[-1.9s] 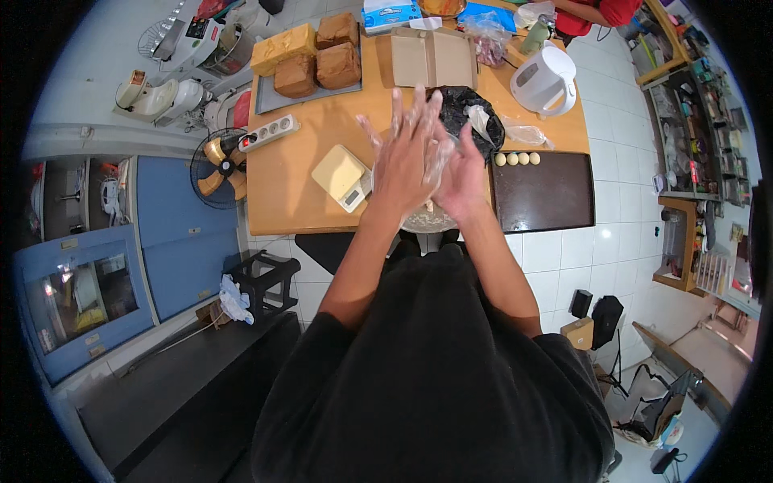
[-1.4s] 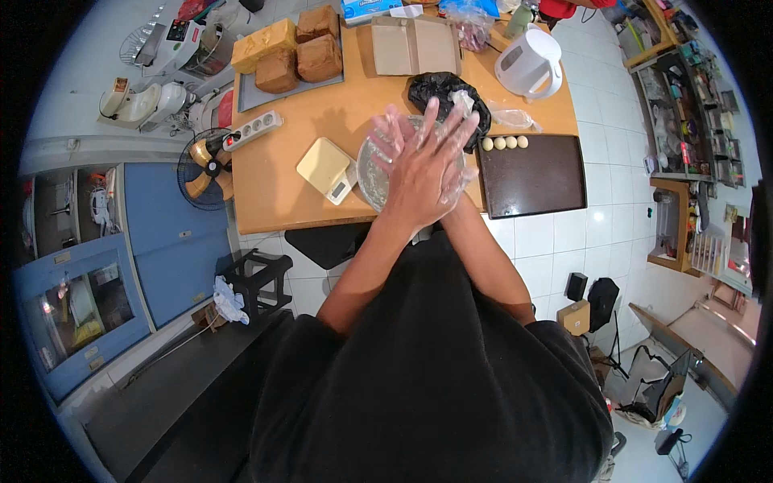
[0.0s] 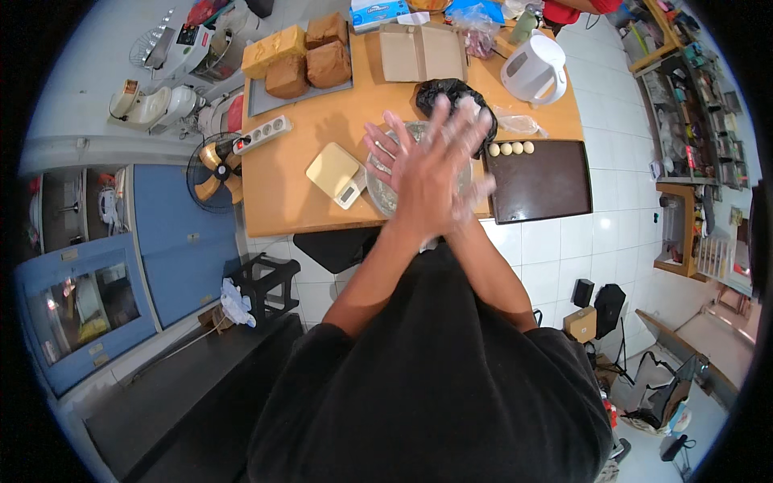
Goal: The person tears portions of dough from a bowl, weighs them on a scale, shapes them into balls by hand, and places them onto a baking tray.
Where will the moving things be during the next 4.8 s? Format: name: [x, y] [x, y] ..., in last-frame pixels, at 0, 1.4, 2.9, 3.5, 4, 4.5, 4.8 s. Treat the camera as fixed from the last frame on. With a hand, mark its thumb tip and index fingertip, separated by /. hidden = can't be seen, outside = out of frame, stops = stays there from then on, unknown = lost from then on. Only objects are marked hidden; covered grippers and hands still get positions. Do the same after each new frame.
left hand: [478, 169]/[476, 117] [472, 147]/[456, 102] [438, 137]/[411, 71] [335, 153]/[346, 71] [355, 194]/[335, 54] [430, 191]/[400, 94] [435, 154]/[421, 101]
right hand: [447, 126]/[394, 111] [458, 111]/[392, 94] [496, 108]/[426, 71] [477, 122]/[421, 61] [479, 119]/[408, 74] [461, 102]/[394, 86] [449, 112]/[379, 100]

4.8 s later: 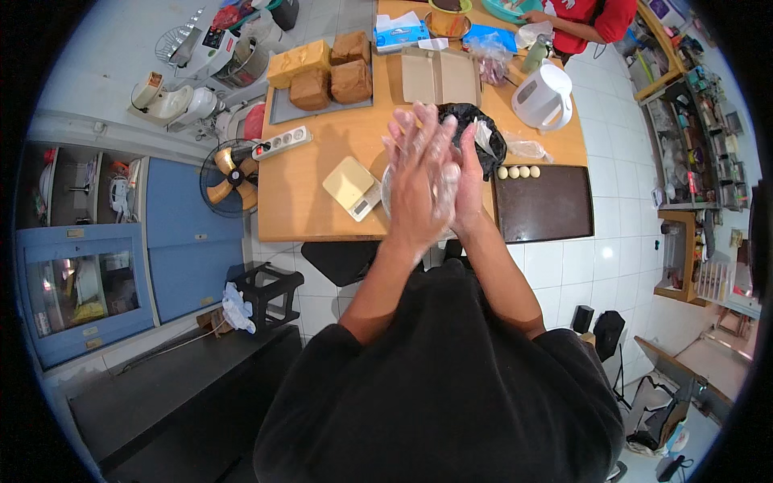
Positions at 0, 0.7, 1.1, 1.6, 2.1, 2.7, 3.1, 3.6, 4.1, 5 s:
small round dough ball: hidden hidden [440, 167] [434, 174] [427, 180] [442, 193] [486, 193] [514, 188] [505, 184] [505, 184]
left hand: [461, 163]/[451, 117] [428, 136]/[429, 115] [364, 157]/[377, 128] [406, 146]/[401, 110] [396, 153]/[414, 130] [427, 178]/[441, 181] [435, 191]/[439, 194] [432, 206]/[433, 208] [426, 209]/[428, 207] [422, 207]/[424, 196]
right hand: [472, 130]/[410, 115] [461, 124]/[416, 112] [461, 132]/[416, 120] [455, 134]/[405, 125] [458, 138]/[424, 117] [459, 176]/[440, 176] [478, 194]/[474, 187] [502, 190]/[511, 185] [508, 185]/[504, 187] [430, 223]/[424, 190]

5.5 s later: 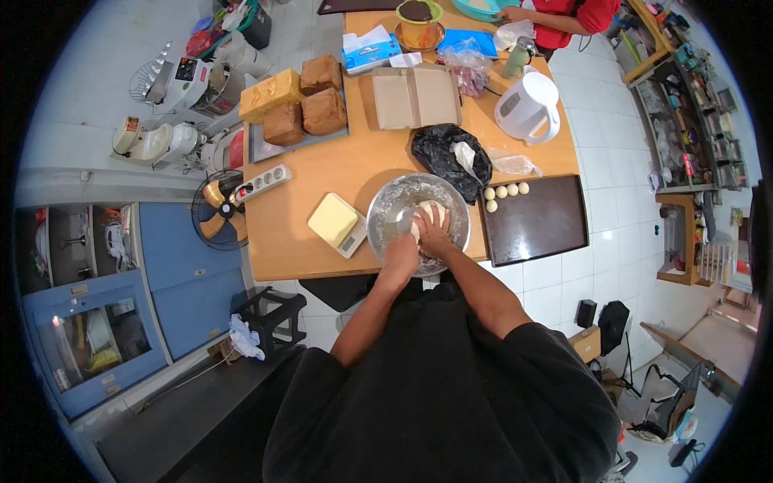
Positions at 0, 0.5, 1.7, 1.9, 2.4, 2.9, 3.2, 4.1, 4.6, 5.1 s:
small irregular dough piece: hidden [374, 199] [404, 220] [413, 221] [412, 224] [405, 231] [416, 233] [387, 222] stops
left hand: [412, 247]/[410, 246] [354, 207]/[366, 205] [397, 200]/[404, 204] [403, 205]/[412, 209] [417, 226]/[415, 210] [406, 222]/[401, 216] [415, 228]/[415, 222] [387, 220]/[386, 210] [382, 222]/[393, 217] [389, 226]/[392, 211]
right hand: [418, 243]/[414, 218] [410, 243]/[412, 211] [428, 233]/[422, 213] [431, 227]/[424, 212] [429, 220]/[414, 223] [420, 239]/[418, 242] [426, 231]/[427, 241] [433, 227]/[431, 229] [435, 213]/[434, 218] [427, 223]/[428, 213]

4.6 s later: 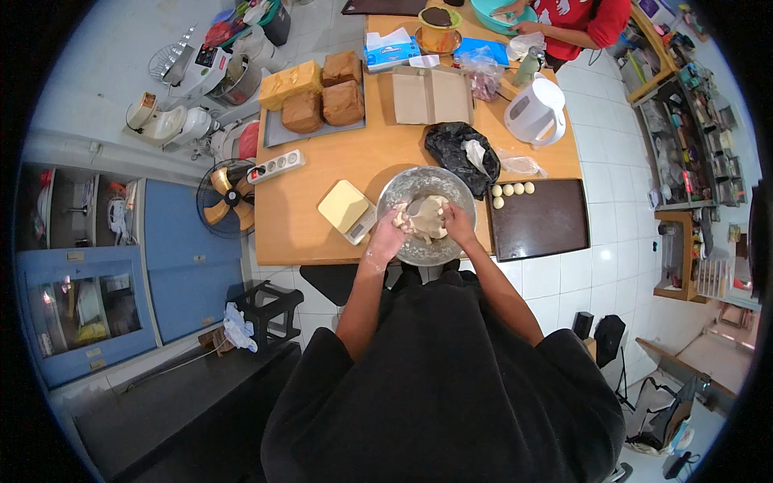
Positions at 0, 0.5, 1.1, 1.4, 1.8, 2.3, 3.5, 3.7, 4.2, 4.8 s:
small irregular dough piece: [400, 215] [398, 216] [402, 216] [419, 224] [427, 222] [425, 227] [419, 224] [399, 217] [403, 216] [371, 213]
left hand: [392, 209]/[403, 205] [399, 214]/[402, 201] [407, 211]/[414, 211] [417, 216]/[427, 218] [422, 220]/[419, 209] [427, 226]/[428, 215] [419, 223]/[417, 216] [402, 217]/[402, 210] [397, 209]/[406, 215] [364, 201]/[374, 209]
right hand: [442, 206]/[441, 211] [434, 216]/[435, 206] [440, 225]/[438, 213] [439, 221]/[438, 214] [436, 216]/[429, 221] [435, 218]/[428, 226] [433, 223]/[432, 226] [443, 217]/[439, 216] [438, 214]/[437, 222] [439, 219]/[439, 215]

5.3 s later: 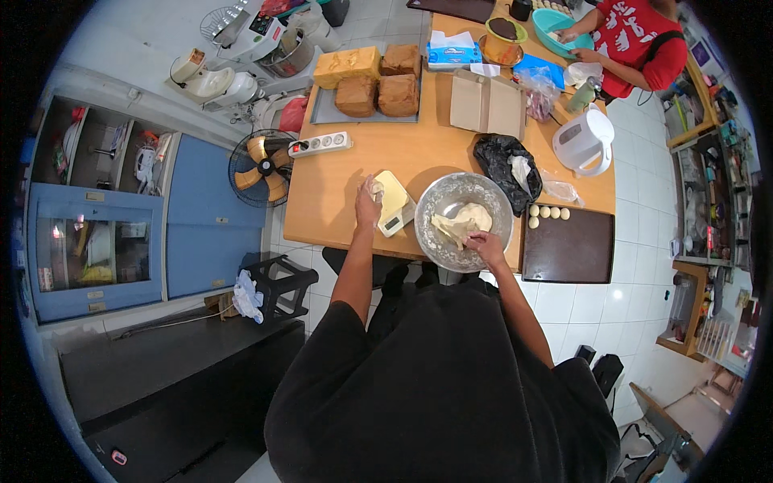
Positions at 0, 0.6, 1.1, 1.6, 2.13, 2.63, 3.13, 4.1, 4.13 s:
small irregular dough piece: [377, 188] [378, 189] [378, 189] [378, 189] [378, 189] [384, 184] [457, 228] [438, 223] [437, 222]
left hand: [381, 193]/[372, 176] [415, 207]/[413, 197] [468, 232]/[466, 223] [456, 238]/[459, 229] [410, 193]/[405, 189] [386, 187]/[383, 181] [459, 234]/[459, 220] [431, 216]/[443, 213] [431, 216]/[443, 213]
right hand: [465, 241]/[469, 237] [471, 236]/[472, 235] [474, 224]/[467, 230] [472, 227]/[472, 224] [476, 230]/[475, 232] [482, 232]/[480, 229] [465, 227]/[462, 226] [473, 216]/[469, 210] [472, 218]/[469, 211]

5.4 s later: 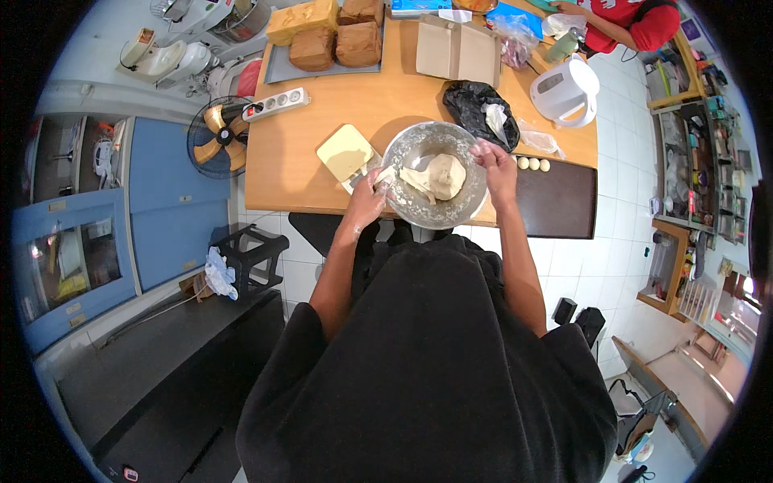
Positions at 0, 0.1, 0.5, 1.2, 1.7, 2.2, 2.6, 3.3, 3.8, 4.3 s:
small irregular dough piece: [384, 176] [391, 174] [360, 164] [338, 150] stops
left hand: [388, 182]/[389, 170] [393, 182]/[395, 169] [364, 161]/[363, 158] [339, 146]/[341, 153] [342, 144]/[341, 145] [328, 139]/[335, 143] [422, 187]/[422, 179] [437, 195]/[433, 186] [418, 191]/[417, 186] [433, 188]/[433, 186]
right hand: [483, 149]/[479, 141] [466, 157]/[464, 143] [442, 183]/[448, 173] [451, 183]/[451, 181] [454, 184]/[454, 184] [458, 183]/[460, 181] [449, 182]/[449, 187] [447, 184]/[443, 182] [445, 182]/[442, 183] [440, 187]/[436, 185]

